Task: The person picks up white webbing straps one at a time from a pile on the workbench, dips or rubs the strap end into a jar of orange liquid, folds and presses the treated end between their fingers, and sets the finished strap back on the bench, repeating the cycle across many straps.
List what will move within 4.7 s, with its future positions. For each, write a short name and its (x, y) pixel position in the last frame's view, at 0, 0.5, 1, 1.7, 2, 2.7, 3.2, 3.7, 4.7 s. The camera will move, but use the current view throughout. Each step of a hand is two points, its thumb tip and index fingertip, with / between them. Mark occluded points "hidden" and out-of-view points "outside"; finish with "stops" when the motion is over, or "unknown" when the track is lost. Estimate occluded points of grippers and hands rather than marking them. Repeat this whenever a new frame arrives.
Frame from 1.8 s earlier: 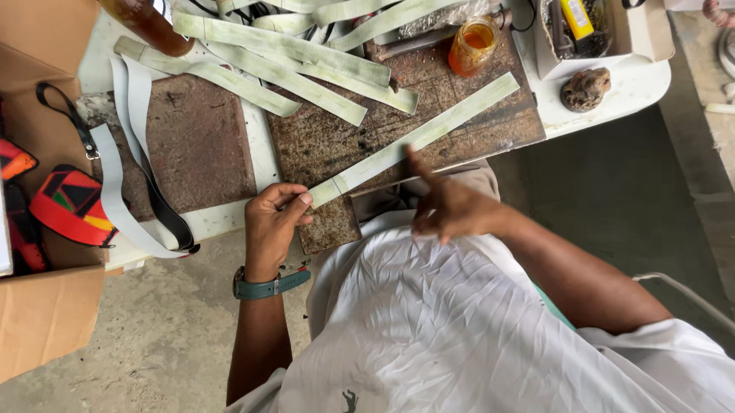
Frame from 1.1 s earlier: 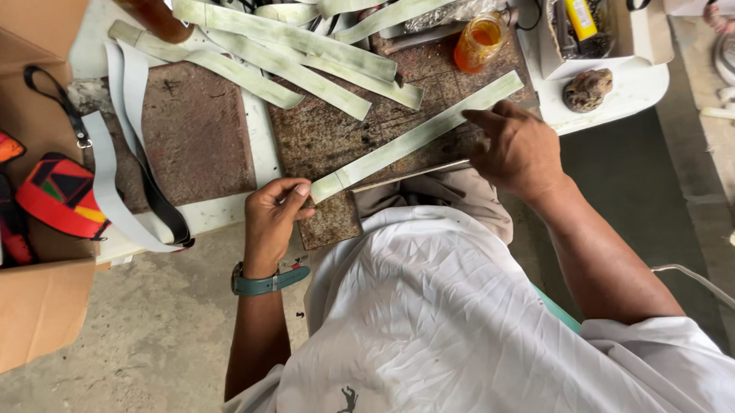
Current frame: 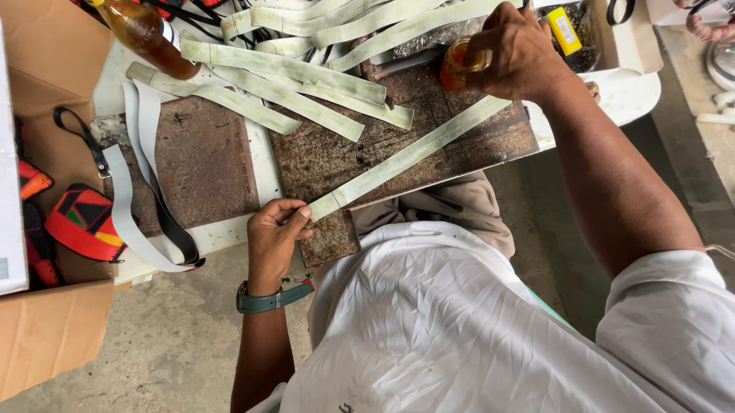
white webbing strap: (411, 155) (408, 156) (411, 156) (412, 154) (415, 152) (414, 154) (411, 156) (409, 154) (327, 112)
left hand: (306, 209)/(305, 203) (310, 207)/(301, 199) (313, 206)/(304, 197) (297, 204)/(290, 198) (328, 219)/(312, 204) (311, 214)/(312, 208) (314, 218)/(310, 209) (309, 214)/(303, 204) (172, 90)/(187, 76)
right hand: (462, 85)/(463, 58) (443, 227)/(435, 141) (378, 268)/(352, 194) (371, 257)/(323, 199) (394, 221)/(356, 181) (524, 149)/(505, 87) (505, 177)/(469, 106) (492, 171)/(457, 131) (482, 151)/(486, 86)

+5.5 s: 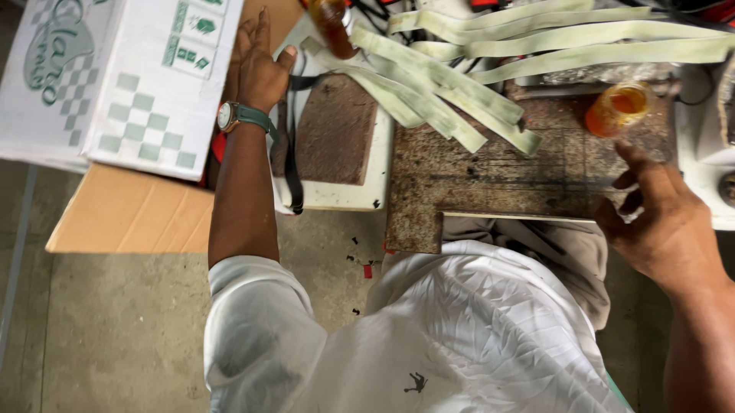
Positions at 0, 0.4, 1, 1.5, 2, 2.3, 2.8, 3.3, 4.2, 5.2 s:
white webbing strap: hidden (293, 107) (279, 83) (588, 187) (641, 244) (663, 270) (592, 221) (568, 239) (631, 222) (554, 232)
small red fabric piece: hidden hidden hidden (479, 187) (514, 206) (537, 219) (544, 157) (570, 172) (375, 220) hidden
left hand: (301, 40)/outside (305, 111)/(286, 111) (280, 82)/(276, 86) (493, 200)/(475, 198) (622, 272)/(617, 225) (542, 224)/(536, 214) (509, 169)/(530, 129) (549, 189)/(549, 176) (358, 202)/(354, 192) (360, 229)/(357, 220)
right hand: (601, 204)/(621, 144) (597, 204)/(612, 147) (556, 196)/(631, 127) (617, 227)/(648, 144) (683, 265)/(703, 170) (707, 283)/outside (564, 190)/(629, 114) (557, 206)/(659, 125) (627, 187)/(711, 116) (547, 217)/(584, 138)

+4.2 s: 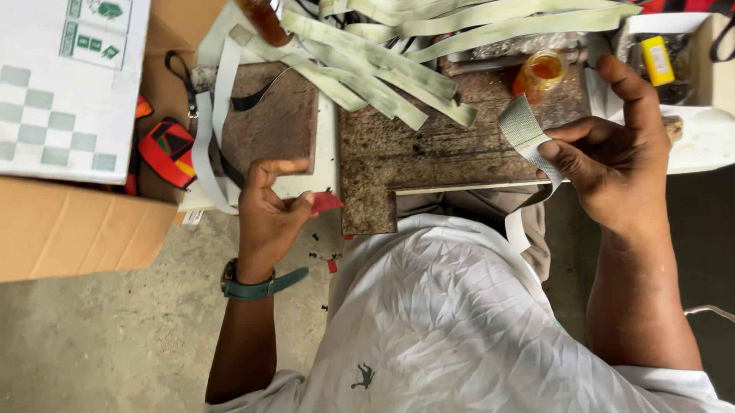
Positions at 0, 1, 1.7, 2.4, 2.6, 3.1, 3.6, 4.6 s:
white webbing strap: (554, 174) (492, 192) (481, 175) (475, 159) (471, 159) (471, 160) (467, 163) (465, 163)
left hand: (305, 187)/(300, 178) (312, 217)/(309, 208) (370, 183)/(369, 178) (378, 190)/(370, 180) (372, 194)/(368, 185) (367, 196)/(368, 188) (365, 196)/(367, 188) (360, 198)/(360, 187)
right hand: (547, 143)/(605, 72) (484, 179)/(507, 102) (580, 162)/(584, 107) (580, 83)/(534, 85) (595, 89)/(556, 75) (563, 181)/(572, 117) (516, 210)/(515, 146) (550, 138)/(547, 124)

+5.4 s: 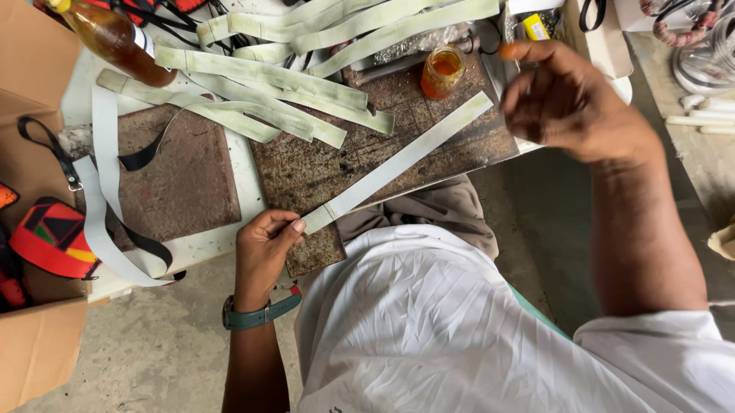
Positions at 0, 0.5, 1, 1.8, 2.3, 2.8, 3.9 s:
right hand: (513, 141)/(493, 75) (419, 253)/(394, 182) (415, 237)/(383, 176) (488, 107)/(467, 67) (490, 78)/(451, 59) (439, 216)/(422, 142) (418, 229)/(391, 173)

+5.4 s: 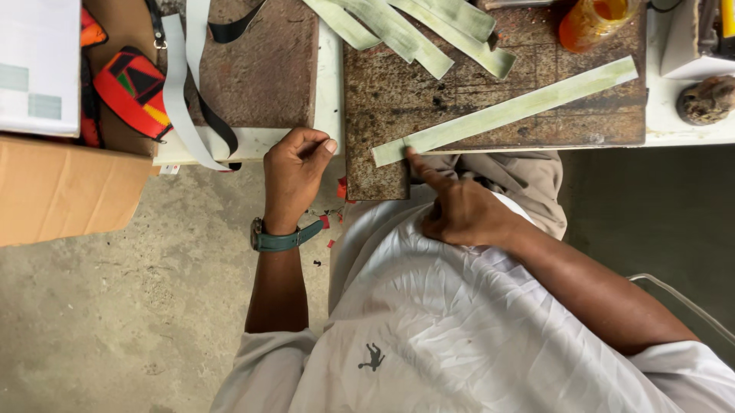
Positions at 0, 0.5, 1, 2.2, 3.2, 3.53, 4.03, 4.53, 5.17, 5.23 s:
white webbing strap: (505, 111) (505, 111) (508, 111) (498, 113) (494, 114) (492, 116) (490, 116) (487, 116) (494, 36) (511, 17)
left hand: (333, 142)/(328, 139) (350, 149)/(344, 142) (376, 159)/(371, 147) (366, 156)/(361, 142) (363, 152)/(351, 133) (371, 158)/(364, 151) (367, 154)/(357, 140) (362, 152)/(352, 138) outside outside
right hand: (433, 223)/(416, 149) (428, 211)/(402, 148) (467, 182)/(444, 132) (571, 154)/(559, 83) (605, 85)/(610, 51) (594, 44)/(603, 24) (580, 160)/(596, 76) (558, 167)/(572, 75) outside/(436, 359) outside/(466, 353)

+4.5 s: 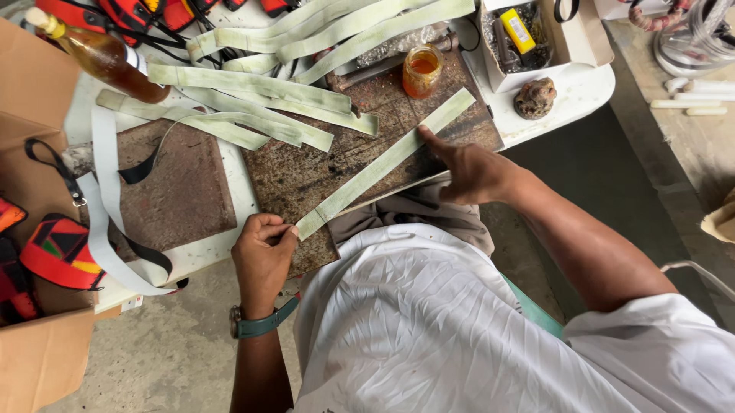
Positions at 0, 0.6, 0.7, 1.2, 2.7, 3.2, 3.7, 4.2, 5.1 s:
white webbing strap: (387, 162) (347, 111) (351, 95) (242, 36) (262, 42) stops
white webbing strap with orange tip: (109, 190) (109, 190) (109, 190) hidden (105, 198) (339, 232) (415, 160) (406, 164) (398, 165)
left hand: (293, 228)/(279, 220) (255, 107)/(232, 98) (242, 73)/(220, 60) outside (118, 210)/(111, 213) (315, 237)/(322, 231) (331, 201)/(327, 195) (310, 216)/(307, 206) (304, 214)/(299, 208)
right hand: (454, 184)/(433, 112) outside/(295, 410) outside/(320, 394) (483, 197)/(472, 99) (439, 124)/(449, 98) (360, 250)/(305, 171) (480, 112)/(475, 57) (458, 65)/(423, 73) (383, 198)/(364, 121)

